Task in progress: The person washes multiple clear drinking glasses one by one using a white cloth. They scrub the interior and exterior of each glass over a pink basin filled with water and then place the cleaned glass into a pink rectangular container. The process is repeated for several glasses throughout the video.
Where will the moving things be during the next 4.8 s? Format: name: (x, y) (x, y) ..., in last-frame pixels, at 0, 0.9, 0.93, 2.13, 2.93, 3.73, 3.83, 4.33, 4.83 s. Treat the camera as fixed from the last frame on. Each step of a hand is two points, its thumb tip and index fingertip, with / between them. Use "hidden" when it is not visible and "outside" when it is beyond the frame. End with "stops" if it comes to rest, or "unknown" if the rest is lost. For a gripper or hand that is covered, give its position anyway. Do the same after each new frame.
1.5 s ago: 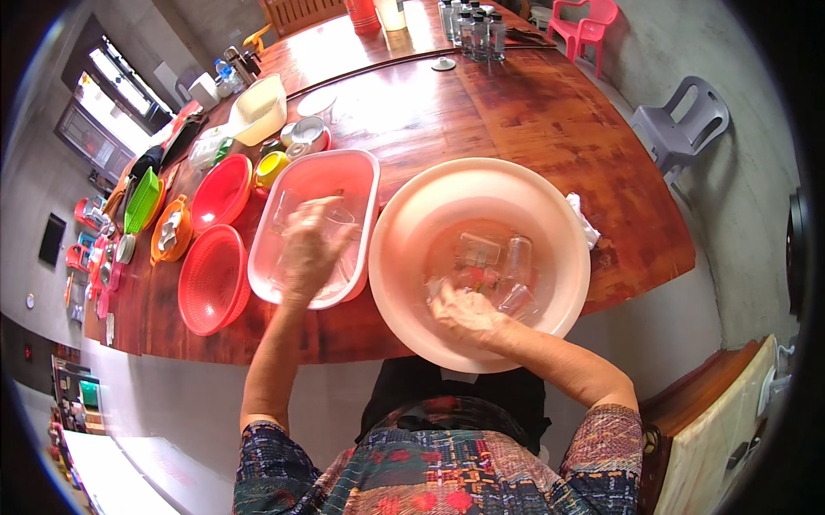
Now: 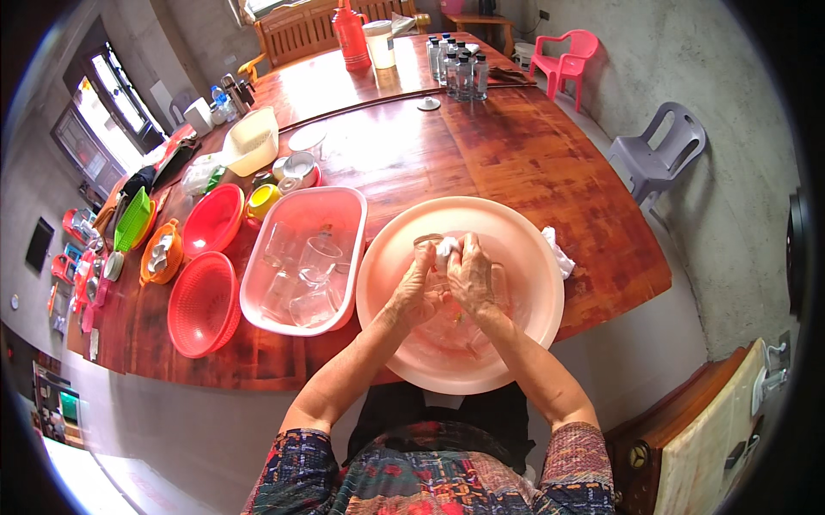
white cloth: (447, 248) (439, 277) (432, 276) hidden (437, 263) (417, 260) (413, 265) (440, 258) hidden
clear drinking glass: (431, 255) (423, 265) (419, 267) (414, 260) (420, 259) (434, 261) (430, 258) (432, 267) (420, 262)
left hand: (427, 242)/(446, 244) (406, 246)/(432, 258) (406, 247)/(434, 257) (418, 239)/(406, 245) (417, 244)/(424, 250) (451, 271)/(431, 241) (452, 274)/(431, 242) (450, 283)/(437, 252) (433, 248)/(423, 240)
right hand: (455, 247)/(460, 243) (449, 283)/(442, 275) (446, 285)/(440, 274) (436, 309)/(434, 294) (433, 245)/(441, 239) (431, 276)/(428, 256) (429, 269)/(428, 248) (451, 270)/(449, 255) (441, 291)/(441, 280)

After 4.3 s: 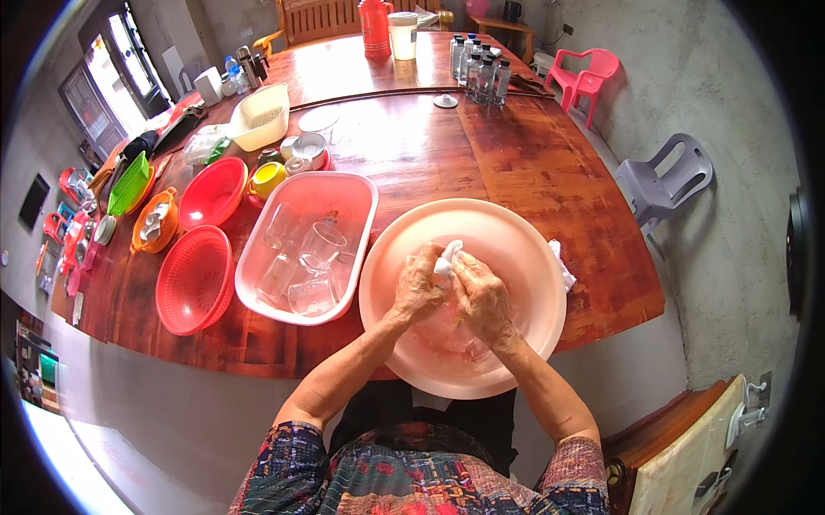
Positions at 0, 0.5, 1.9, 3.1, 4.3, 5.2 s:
white cloth: (447, 259) hidden (456, 257) (472, 282) (490, 249) (456, 267)
clear drinking glass: (436, 267) (427, 261) (438, 264) (338, 203) stops
clear drinking glass: (495, 287) (495, 287) hidden hidden (442, 269) (441, 266)
left hand: (452, 284)/(442, 252) (442, 249)/(430, 238) (445, 253)/(448, 237) (355, 208)/(330, 191) (451, 275)/(432, 255) (435, 242)/(439, 250)
right hand: (458, 273)/(457, 257) (440, 291)/(441, 280) (465, 252)/(457, 247) (487, 276)/(483, 271) (485, 257)/(484, 255) (462, 260)/(462, 259)

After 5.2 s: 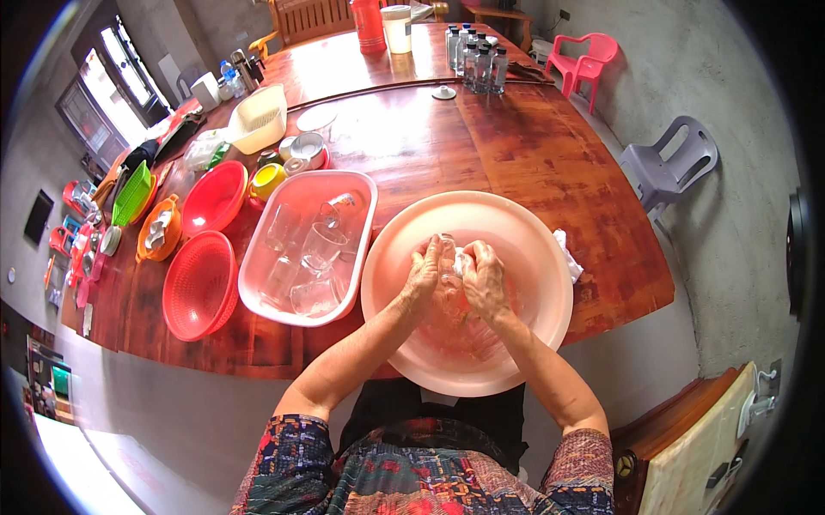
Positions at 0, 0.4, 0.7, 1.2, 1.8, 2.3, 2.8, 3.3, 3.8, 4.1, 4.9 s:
white cloth: (459, 261) (486, 244) (472, 279) (469, 239) (443, 257) (471, 277) (445, 273) (441, 265) (445, 273) (440, 279) (447, 264)
clear drinking glass: (445, 260) (452, 262) (439, 262) (457, 262) (438, 259) (443, 259) (430, 259) (433, 256) (435, 257) (433, 259) (427, 261)
left hand: (437, 237)/(442, 244) (468, 258)/(453, 248) (461, 266)/(442, 246) (475, 277)/(457, 244) (433, 234)/(448, 243) (432, 229)/(445, 240) (429, 232)/(441, 247) (424, 229)/(440, 244) (432, 232)/(442, 249) (433, 240)/(439, 257) (420, 235)/(440, 249)
right hand: (464, 254)/(465, 253) (486, 247)/(483, 239) (472, 284)/(471, 273) (470, 246)/(463, 241) (453, 262)/(449, 250) (481, 266)/(480, 262) (467, 283)/(458, 261) (462, 292)/(448, 263) (458, 281)/(456, 277) (444, 288)/(435, 283) (457, 272)/(460, 270)

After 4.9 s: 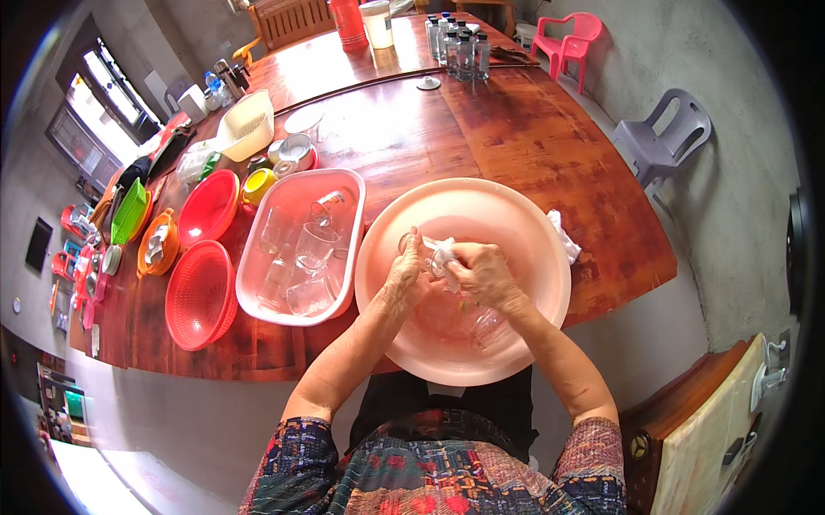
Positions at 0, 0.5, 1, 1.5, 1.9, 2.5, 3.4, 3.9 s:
white cloth: (442, 254) (493, 238) (440, 232) (472, 241) (457, 267) (469, 278) (499, 248) (504, 240)
clear drinking glass: (423, 252) (425, 259) (436, 253) (450, 246) (439, 235) (351, 209) (290, 215) (294, 225)
left hand: (414, 227)/(435, 240) (426, 233)/(428, 238) (433, 232)/(433, 225) (457, 240)/(451, 214) (413, 220)/(437, 217) (362, 206)/(342, 196) (317, 209)/(293, 200) (505, 336)/(485, 302)
right hand: (452, 261)/(455, 259) (491, 251)/(491, 254) (449, 238)/(451, 236) (482, 243)/(480, 240) (458, 268)/(458, 276) (475, 282)/(480, 283) (498, 253)/(501, 251) (502, 244)/(509, 248)

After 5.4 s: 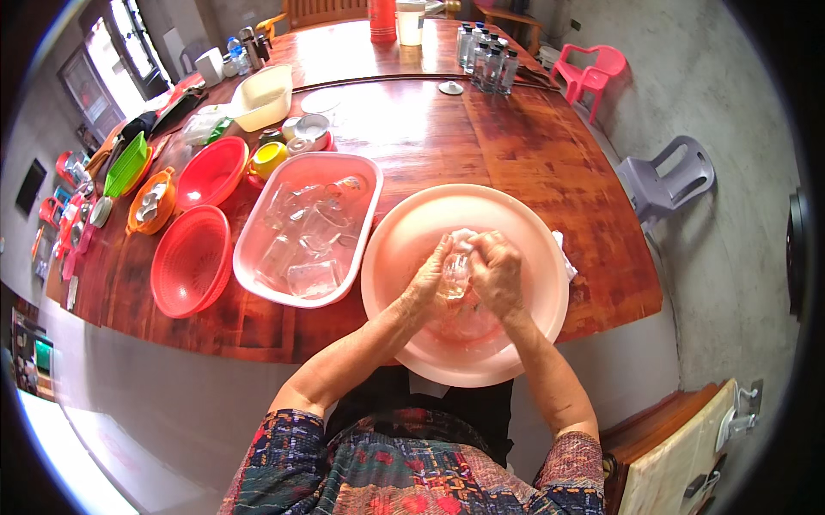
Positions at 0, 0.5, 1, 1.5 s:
white cloth: (463, 239) (477, 280) (472, 272) (461, 271)
left hand: (443, 232)/(468, 246) (435, 238)/(453, 254) (440, 239)/(459, 246) (448, 241)/(456, 243)
right hand: (474, 253)/(471, 246) (485, 281)/(482, 273) (485, 274)/(485, 269) (463, 283)/(458, 272)

